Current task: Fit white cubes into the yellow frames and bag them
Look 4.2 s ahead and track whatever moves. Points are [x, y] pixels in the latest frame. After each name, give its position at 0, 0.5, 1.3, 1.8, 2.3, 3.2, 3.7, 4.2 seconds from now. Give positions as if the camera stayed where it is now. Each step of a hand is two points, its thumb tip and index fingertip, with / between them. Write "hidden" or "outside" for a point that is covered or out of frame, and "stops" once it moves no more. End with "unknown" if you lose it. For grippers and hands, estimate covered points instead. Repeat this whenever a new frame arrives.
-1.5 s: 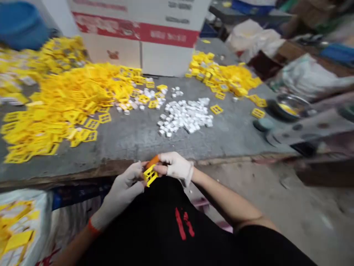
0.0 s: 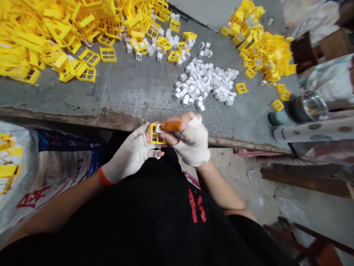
yellow four-slot frame: [158, 134] [151, 133] [153, 134] [156, 137] [156, 132] [154, 133] [152, 132] [144, 140]
small white cube: [159, 129] [147, 129] [149, 129] [153, 133] [152, 129] [150, 129] [148, 128] hidden
small white cube: hidden [184, 100] [179, 112] [158, 141] [159, 137] [158, 137] [156, 135] hidden
small white cube: hidden hidden hidden hidden [186, 110] [158, 130] [154, 127] hidden
small white cube: hidden hidden hidden hidden hidden [188, 99] [171, 122] hidden
left hand: [156, 133]/[156, 128] [147, 129]/[150, 128] [152, 130]/[152, 126] [157, 137]/[156, 129] [156, 131]/[153, 126] [152, 132]/[151, 128] [152, 131]/[149, 125] [152, 154]/[138, 143]
right hand: [160, 132]/[158, 128] [187, 105]/[186, 99] [181, 115]/[181, 111] [162, 151]/[157, 142] [184, 112]/[183, 109] [181, 113]/[176, 108] [169, 123]/[171, 120] [142, 147]/[158, 146]

